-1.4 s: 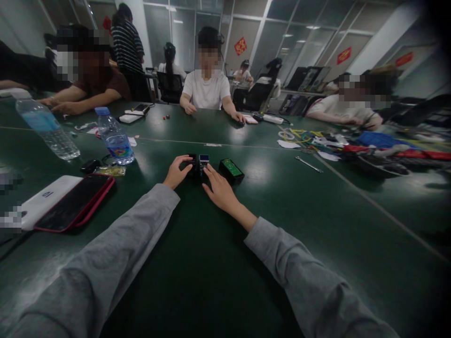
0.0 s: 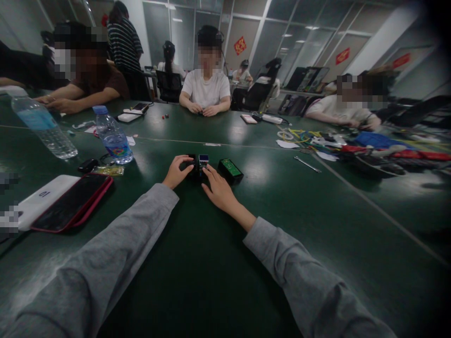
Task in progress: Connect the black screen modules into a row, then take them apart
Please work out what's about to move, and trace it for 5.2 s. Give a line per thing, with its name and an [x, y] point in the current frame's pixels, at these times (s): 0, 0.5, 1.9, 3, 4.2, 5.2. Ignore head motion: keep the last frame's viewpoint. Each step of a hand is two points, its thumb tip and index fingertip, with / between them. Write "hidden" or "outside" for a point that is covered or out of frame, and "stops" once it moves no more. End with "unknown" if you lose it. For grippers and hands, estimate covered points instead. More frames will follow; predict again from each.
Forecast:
right hand: [204, 184]/[203, 168] [204, 184]/[203, 168] [206, 184]/[203, 169] [227, 173]/[232, 161] stops

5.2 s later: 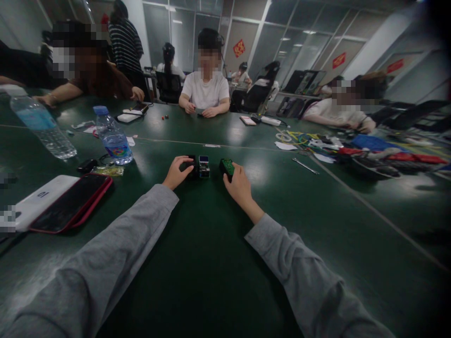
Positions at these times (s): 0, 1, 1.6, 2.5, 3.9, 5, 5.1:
right hand: [227, 175]/[232, 163] [227, 174]/[232, 163] [226, 175]/[232, 163] [208, 185]/[203, 171] [223, 173]/[229, 162] stops

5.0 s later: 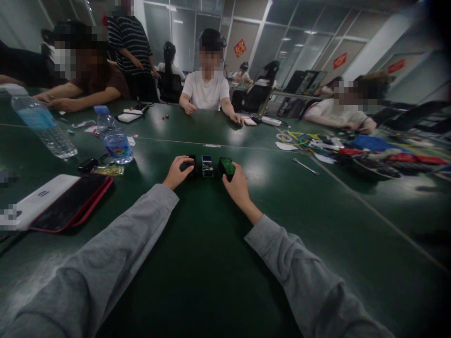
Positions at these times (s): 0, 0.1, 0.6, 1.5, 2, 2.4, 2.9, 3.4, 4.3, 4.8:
left hand: [192, 167]/[193, 161] [192, 167]/[193, 161] [191, 167]/[193, 161] [192, 167]/[193, 161] [192, 167]/[193, 161] [192, 167]/[193, 161] [192, 167]/[193, 161] [200, 172]/[200, 164] [203, 179]/[201, 164] [195, 165]/[196, 161]
right hand: [226, 175]/[232, 163] [225, 175]/[232, 163] [225, 175]/[230, 163] [225, 175]/[231, 164] [225, 171]/[233, 164] [224, 176]/[232, 164] [224, 175]/[231, 164] [218, 180]/[214, 166] [214, 182]/[209, 171] [213, 183]/[209, 170]

